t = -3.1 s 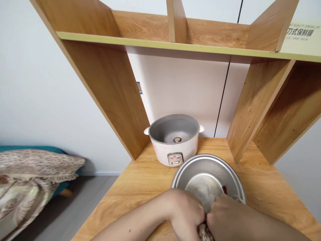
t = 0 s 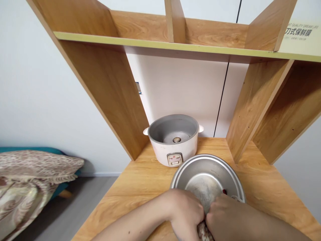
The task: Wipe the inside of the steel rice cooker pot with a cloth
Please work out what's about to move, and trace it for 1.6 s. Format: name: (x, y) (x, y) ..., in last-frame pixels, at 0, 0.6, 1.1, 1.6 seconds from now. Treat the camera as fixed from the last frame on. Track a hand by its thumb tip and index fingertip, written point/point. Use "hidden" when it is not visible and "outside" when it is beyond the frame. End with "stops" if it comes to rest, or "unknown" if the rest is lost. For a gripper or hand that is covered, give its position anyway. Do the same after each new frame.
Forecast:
right hand: outside/(220, 237) outside/(219, 238) outside outside/(214, 239)

